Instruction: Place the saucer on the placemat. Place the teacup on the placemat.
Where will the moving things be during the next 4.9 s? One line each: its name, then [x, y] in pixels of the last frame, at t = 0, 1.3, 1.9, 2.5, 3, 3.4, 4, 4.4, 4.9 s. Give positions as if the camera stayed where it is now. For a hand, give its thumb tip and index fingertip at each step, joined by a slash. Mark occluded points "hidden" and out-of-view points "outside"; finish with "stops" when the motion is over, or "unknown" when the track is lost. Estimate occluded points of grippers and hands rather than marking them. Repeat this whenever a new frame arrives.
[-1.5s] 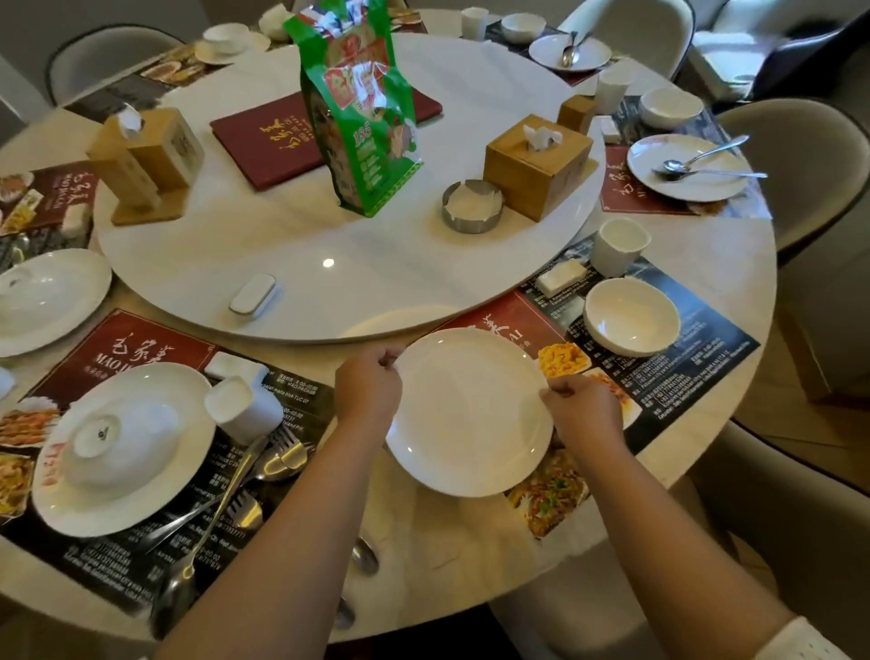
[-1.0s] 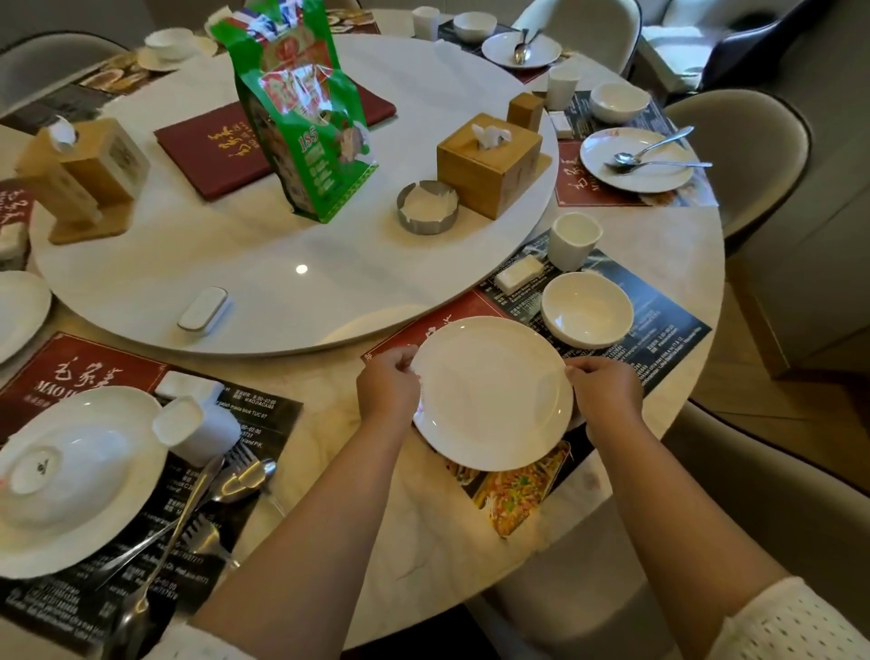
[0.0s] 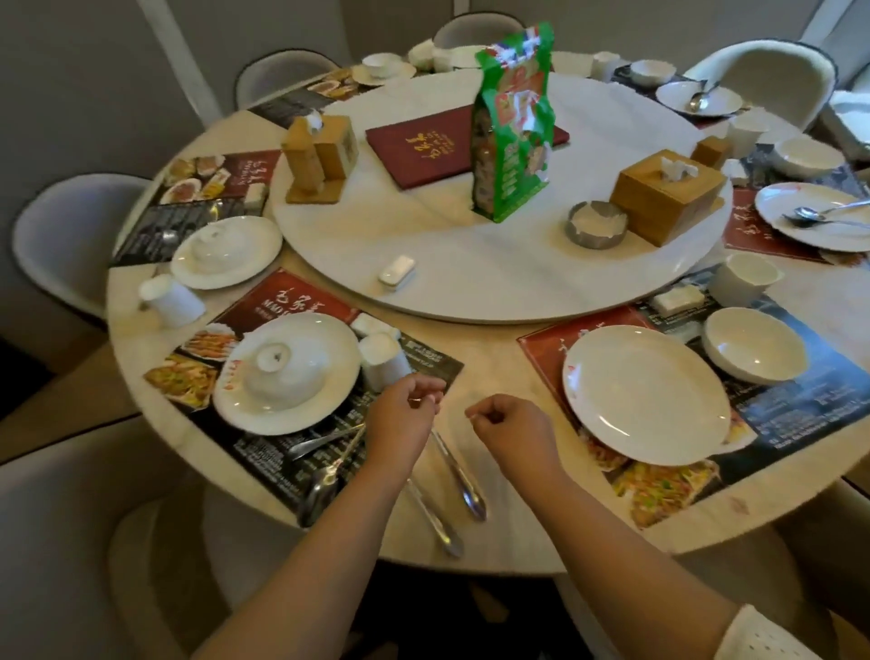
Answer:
metal fork: [450, 465] [642, 397] [652, 403] stops
metal spoon: [336, 469] [336, 469] [336, 469] [359, 437] [354, 417] [476, 404] [664, 399] [665, 395] [670, 387]
left hand: [431, 394]/[444, 384] [577, 452]/[549, 387] [496, 415]/[508, 402] [341, 468]/[340, 453] [334, 427]/[339, 416] [434, 403]/[440, 365] [568, 425]/[564, 396] [593, 432]/[582, 399] [496, 419]/[515, 408]
right hand: [478, 415]/[465, 413] [652, 406]/[653, 395] [547, 410]/[547, 397] [389, 444]/[379, 443] [370, 435]/[359, 405] [488, 426]/[480, 419] [682, 406]/[667, 390] [689, 404]/[673, 388] [556, 414]/[546, 397]

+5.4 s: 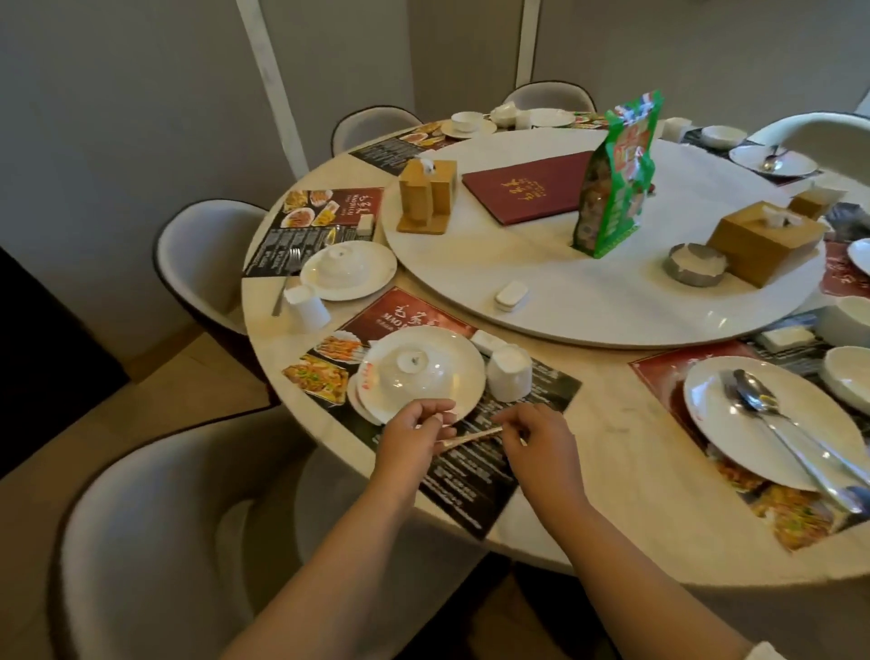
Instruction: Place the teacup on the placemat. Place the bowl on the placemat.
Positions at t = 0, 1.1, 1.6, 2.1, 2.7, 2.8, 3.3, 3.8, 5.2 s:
white plate with red logo: [421, 377] [421, 379] [377, 360] [370, 354] stops
small white bowl: [415, 372] [419, 375] [376, 355] stops
white teacup: [510, 373] [510, 373] [510, 373] [510, 373] [502, 370] [507, 370] [521, 359] [546, 360] [548, 369]
left hand: [438, 417]/[454, 406] [368, 376]/[369, 357] [326, 354]/[329, 339] [318, 338]/[320, 319] [425, 346]/[442, 341] [443, 351]/[458, 347] [491, 363]/[500, 370] [532, 343]/[535, 329] [395, 378]/[379, 320]
right hand: [505, 424]/[492, 418] [457, 414]/[463, 391] [413, 389]/[410, 371] [403, 374]/[406, 358] [483, 365]/[498, 341] [491, 366]/[507, 336] [513, 350]/[534, 333] [529, 379]/[560, 339] [402, 369]/[398, 353]

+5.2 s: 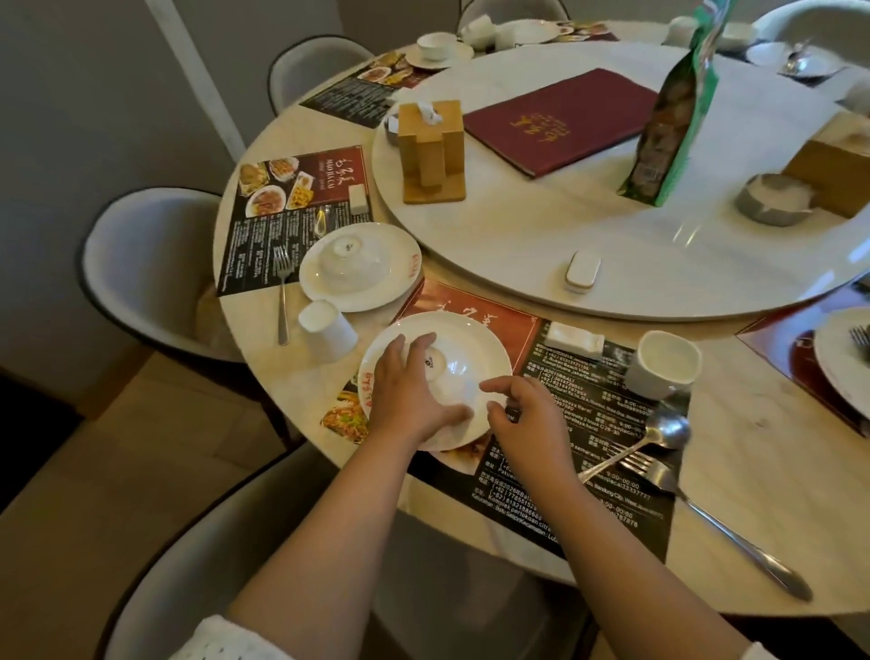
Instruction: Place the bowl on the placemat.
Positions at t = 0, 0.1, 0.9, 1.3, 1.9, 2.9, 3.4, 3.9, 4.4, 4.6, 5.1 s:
small white bowl: [435, 374] [435, 374] [510, 356] [582, 390] [575, 399] stops
metal spoon: [633, 448] [633, 448] [633, 448] [633, 448] [615, 471] [640, 495] [497, 381] [451, 396] [462, 408] stops
metal fork: [710, 521] [710, 521] [710, 521] [710, 521] [710, 521] [710, 521] [710, 521] [710, 521] [710, 521] [715, 532] [646, 509]
left hand: [471, 406]/[430, 333] [468, 405]/[431, 333] [495, 341]/[518, 343] [536, 381]/[536, 362] [578, 432]/[577, 426] [588, 513]/[589, 505] [405, 434]/[404, 410] [384, 430]/[377, 399] [469, 489]/[475, 471] [538, 502]/[555, 495] [579, 503]/[596, 500]
right hand: [490, 402]/[482, 382] [497, 398]/[488, 377] [537, 385]/[537, 371] [627, 409]/[632, 390] [662, 427]/[656, 420] [644, 504]/[629, 493] [503, 401]/[490, 398] [461, 399]/[452, 387] [587, 478]/[580, 463] [672, 491]/[674, 468] [626, 482]/[624, 474]

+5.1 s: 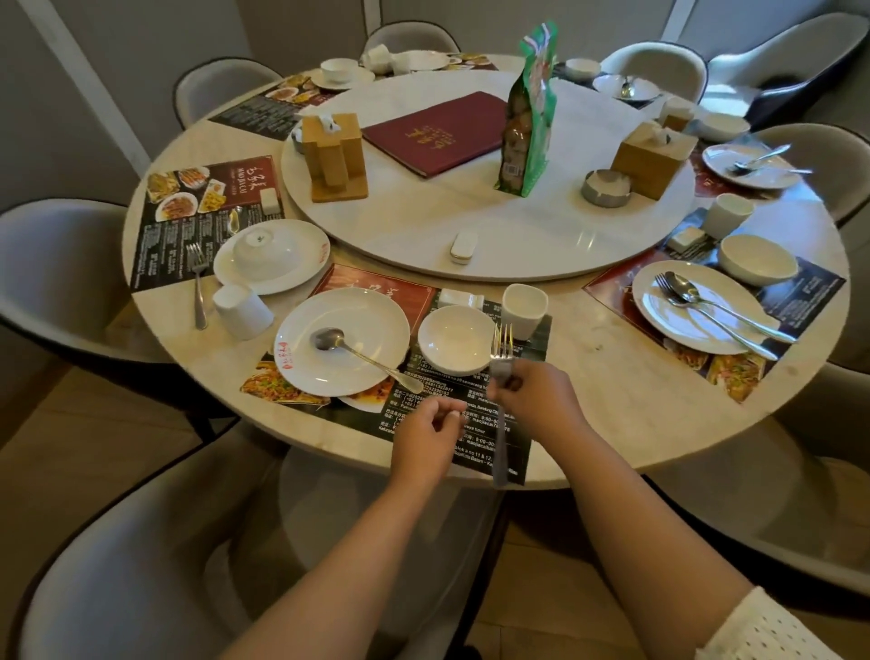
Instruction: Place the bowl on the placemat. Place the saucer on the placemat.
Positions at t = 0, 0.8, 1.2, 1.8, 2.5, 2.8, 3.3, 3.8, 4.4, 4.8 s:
metal spoon: [367, 358] [367, 358] [367, 358] [359, 369] [336, 369] [348, 364] stops
metal fork: [502, 401] [301, 345] [309, 352] [314, 354] [314, 362] [333, 350] stops
left hand: [457, 410]/[469, 405] [291, 370]/[296, 358] [297, 377]/[297, 363] [300, 384]/[301, 362] [286, 380]/[288, 358] [273, 373]/[271, 348] [192, 339]/[202, 331] [108, 280]/[116, 274] [205, 218]/[214, 211] [221, 234]/[235, 223]
right hand: [489, 387]/[487, 380] [366, 394]/[360, 390] [367, 394]/[364, 387] [392, 401]/[391, 397] [351, 406]/[347, 406] [369, 393]/[364, 392] [244, 363]/[233, 347] [136, 286]/[124, 276] [250, 227]/[246, 217] [294, 255]/[309, 252]

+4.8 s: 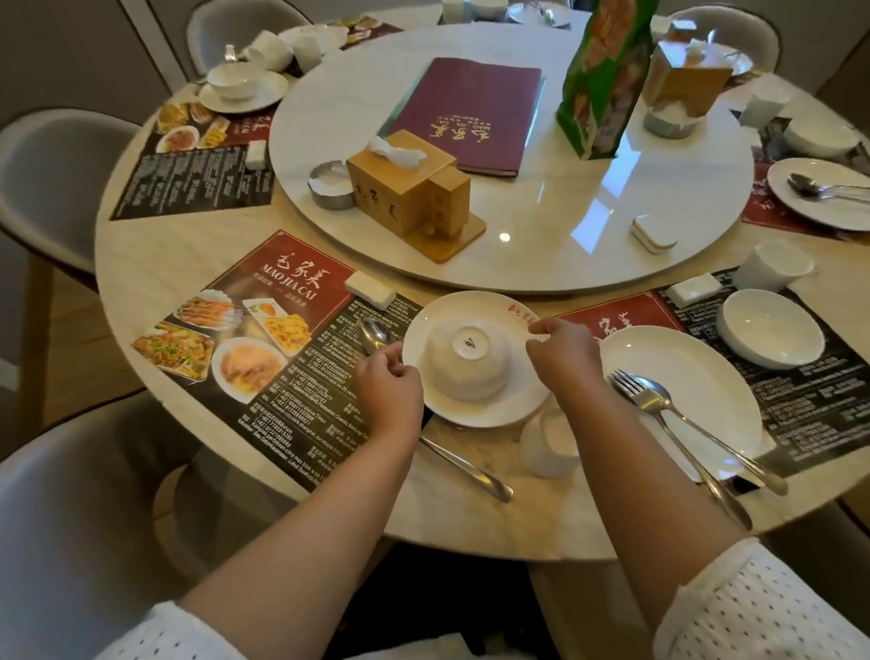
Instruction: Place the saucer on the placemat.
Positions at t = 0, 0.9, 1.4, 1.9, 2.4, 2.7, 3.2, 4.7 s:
white plate with red logo: [478, 358] [439, 334] [281, 323] [256, 328] [257, 326] [255, 323] [246, 316] [247, 313]
small white bowl: [469, 355] [428, 331] [269, 317] [246, 322] [249, 320] [246, 315] [239, 307] [249, 306]
left hand: [403, 367]/[403, 342] [358, 342]/[355, 321] [189, 319]/[194, 299] [176, 317]/[181, 297] [175, 328]/[174, 304] [166, 334]/[175, 308] [167, 321]/[174, 293] [267, 323]/[237, 265]
right hand: [534, 339]/[528, 326] [529, 333]/[509, 324] [355, 324]/[349, 315] [320, 346]/[313, 335] [319, 352]/[325, 334] [307, 357]/[321, 340] [284, 360]/[297, 348] [280, 314]/[276, 294]

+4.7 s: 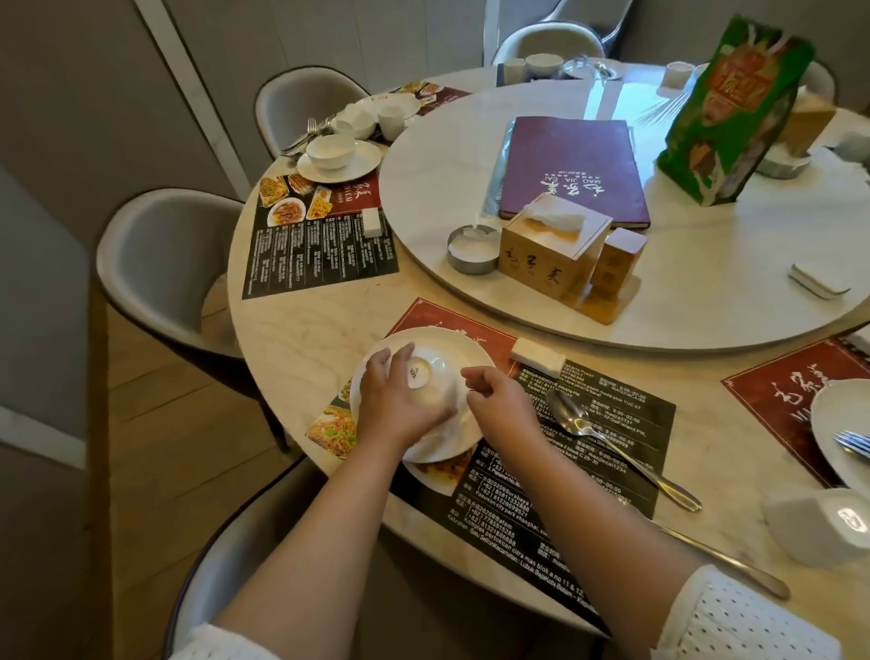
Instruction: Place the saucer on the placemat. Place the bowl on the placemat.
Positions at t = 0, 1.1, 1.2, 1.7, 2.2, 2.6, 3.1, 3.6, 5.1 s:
small white bowl: [417, 382] [528, 415] [539, 423] [539, 449] [547, 452] stops
metal fork: [707, 551] [707, 551] [707, 551] [707, 551] [707, 551] [667, 540] [668, 465] [473, 413] [445, 442]
metal spoon: [621, 453] [621, 453] [621, 453] [621, 453] [621, 453] [621, 453] [621, 453] [621, 453] [576, 369]
left hand: [454, 403]/[409, 342] [515, 411]/[514, 393] [512, 415]/[509, 400] [502, 450]/[497, 428] [517, 459]/[501, 429] [576, 451]/[597, 436] [643, 445]/[662, 450] [467, 433]/[464, 409] [540, 389]/[548, 379]
right hand: [475, 394]/[462, 371] [563, 441]/[566, 421] [580, 442]/[580, 422] [591, 450]/[582, 427] [614, 440]/[601, 431] [622, 496]/[613, 493] [653, 374]/[653, 370] [555, 423]/[547, 409] [587, 314]/[588, 304]

